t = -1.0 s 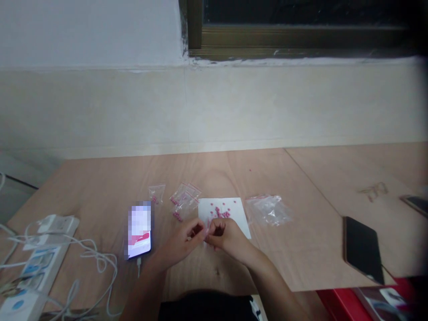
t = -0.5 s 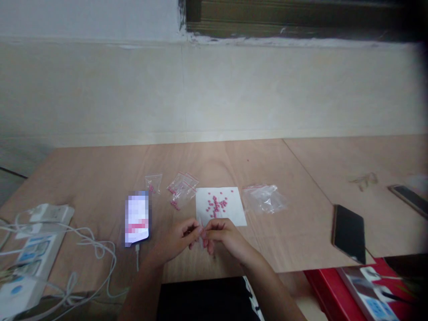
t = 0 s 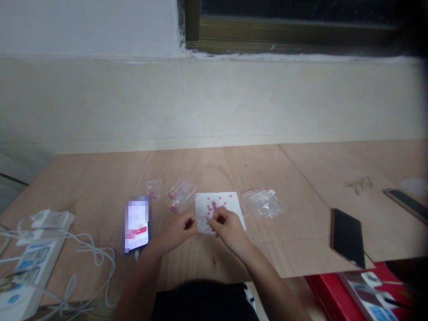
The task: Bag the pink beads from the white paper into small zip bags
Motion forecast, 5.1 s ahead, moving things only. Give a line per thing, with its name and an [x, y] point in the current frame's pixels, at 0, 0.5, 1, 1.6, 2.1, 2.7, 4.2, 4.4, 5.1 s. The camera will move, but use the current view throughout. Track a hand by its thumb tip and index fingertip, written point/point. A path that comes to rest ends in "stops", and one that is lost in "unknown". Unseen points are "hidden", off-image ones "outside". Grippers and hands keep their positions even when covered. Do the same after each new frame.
small clear zip bag: [203, 226] [202, 225] [204, 221] [204, 225] [203, 215] [203, 212] [205, 208] stops
left hand: [198, 225]/[192, 230] [198, 227]/[203, 219] [200, 229]/[205, 211] [201, 237]/[199, 215] [200, 226]/[196, 207] [198, 223]/[195, 205] [200, 213]/[198, 199] [202, 213]/[200, 197] [204, 208]/[202, 195]
right hand: [211, 222]/[215, 225] [207, 231]/[210, 233] [213, 223]/[213, 223] [213, 223]/[216, 220] [214, 220]/[215, 222] [215, 217]/[215, 220] [217, 214]/[217, 218] stops

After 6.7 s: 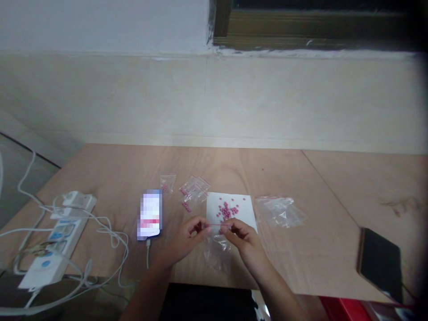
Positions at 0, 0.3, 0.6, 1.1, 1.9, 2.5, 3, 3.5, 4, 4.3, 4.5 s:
small clear zip bag: [216, 247] [217, 238] [215, 244] [219, 244] [224, 247] [280, 203] stops
small clear zip bag: [193, 195] [193, 195] [193, 195] [193, 195] [193, 195] [192, 193] [201, 212] [212, 226] [213, 247] [213, 246] [216, 236]
left hand: [210, 229]/[210, 233] [207, 221]/[206, 226] [207, 226]/[207, 232] [218, 225]/[216, 233] [212, 229]/[211, 238] [190, 205]/[193, 193] [197, 222]/[202, 208] [207, 233]/[208, 227] [214, 240]/[209, 253] [213, 235]/[209, 249] [211, 231]/[209, 243]
right hand: [223, 227]/[223, 233] [223, 219]/[221, 225] [220, 225]/[218, 230] [220, 222]/[220, 226] [228, 222]/[230, 231] [300, 190]/[302, 189] [212, 208]/[212, 218] [216, 225]/[221, 236] [209, 248]/[216, 256] [212, 244]/[217, 250] [224, 227]/[229, 237]

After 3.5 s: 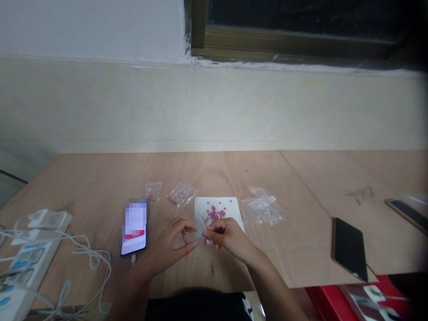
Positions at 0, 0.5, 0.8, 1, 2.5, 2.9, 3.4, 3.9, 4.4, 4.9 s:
small clear zip bag: [200, 234] [201, 256] [202, 255] [204, 243] [200, 238] [198, 232] [201, 215] [203, 212] [198, 212] [199, 212]
left hand: [195, 241]/[196, 235] [202, 249]/[198, 262] [200, 243]/[198, 258] [199, 239]/[198, 252] [200, 254]/[197, 225] [195, 244]/[191, 225] [196, 226]/[195, 211] [198, 223]/[196, 207] [196, 223]/[194, 206] [194, 223]/[193, 206]
right hand: [203, 232]/[208, 243] [196, 257]/[205, 265] [200, 253]/[205, 259] [212, 233]/[217, 243] [208, 245]/[209, 247] [210, 235]/[211, 235] [211, 222]/[214, 221] [214, 220]/[216, 221] [202, 275]/[196, 266] [209, 269]/[198, 268]

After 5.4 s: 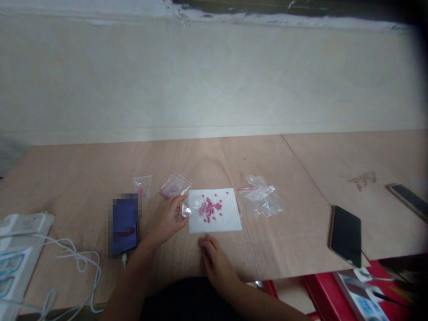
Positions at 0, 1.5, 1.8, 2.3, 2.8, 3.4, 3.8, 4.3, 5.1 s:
small clear zip bag: [192, 209] [197, 203] [196, 203] [197, 204] [197, 206] [199, 204] [205, 200] [224, 197] [211, 213]
left hand: [187, 217]/[188, 199] [191, 208]/[192, 198] [190, 207]/[188, 197] [190, 209]/[188, 197] [192, 210]/[190, 199] [194, 209]/[192, 194] [161, 214]/[159, 207] [171, 229]/[173, 228] [183, 216]/[186, 212]
right hand: [207, 255]/[197, 251] [215, 209]/[213, 204] [210, 212]/[208, 205] [206, 217]/[208, 209] [206, 216]/[208, 215] [208, 212]/[209, 216] [213, 206]/[213, 210] [235, 207]/[233, 210] [226, 224]/[227, 220]

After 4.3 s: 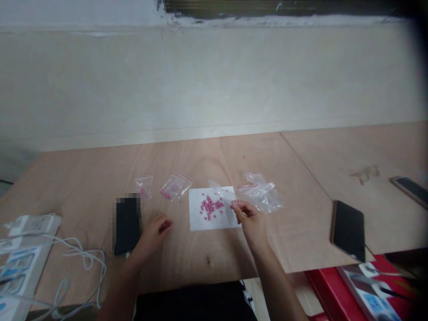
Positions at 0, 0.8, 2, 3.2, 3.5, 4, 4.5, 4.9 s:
small clear zip bag: [223, 194] [210, 210] [201, 251] [204, 251] [203, 231] [252, 198] [256, 202] [256, 202]
small clear zip bag: [144, 187] [144, 187] [144, 187] [144, 187] [144, 187] [146, 185] [145, 185] [199, 226]
left hand: [173, 227]/[174, 226] [183, 213]/[186, 209] [196, 237]/[198, 242] [192, 240]/[189, 247] [193, 225]/[187, 232] [150, 188]/[151, 181] [144, 188]/[149, 176] [182, 236]/[198, 224]
right hand: [233, 203]/[232, 206] [225, 219]/[226, 216] [201, 235]/[204, 238] [204, 233]/[207, 236] [209, 217]/[208, 224] [263, 177]/[259, 184] [260, 175]/[262, 173] [195, 224]/[198, 235]

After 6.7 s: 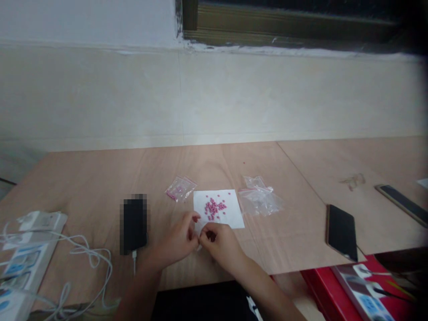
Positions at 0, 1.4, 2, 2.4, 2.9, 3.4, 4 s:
small clear zip bag: [199, 232] [207, 229] [206, 216] [201, 213] [203, 208] [205, 208] [209, 205]
left hand: [196, 236]/[200, 222] [207, 252]/[208, 218] [199, 226]/[199, 211] [196, 223]/[197, 209] [199, 218]/[199, 205] [201, 219]/[198, 199] [201, 212]/[201, 200]
right hand: [205, 236]/[201, 243] [214, 223]/[211, 235] [218, 225]/[216, 216] [213, 220]/[212, 220] [215, 215]/[214, 216] stops

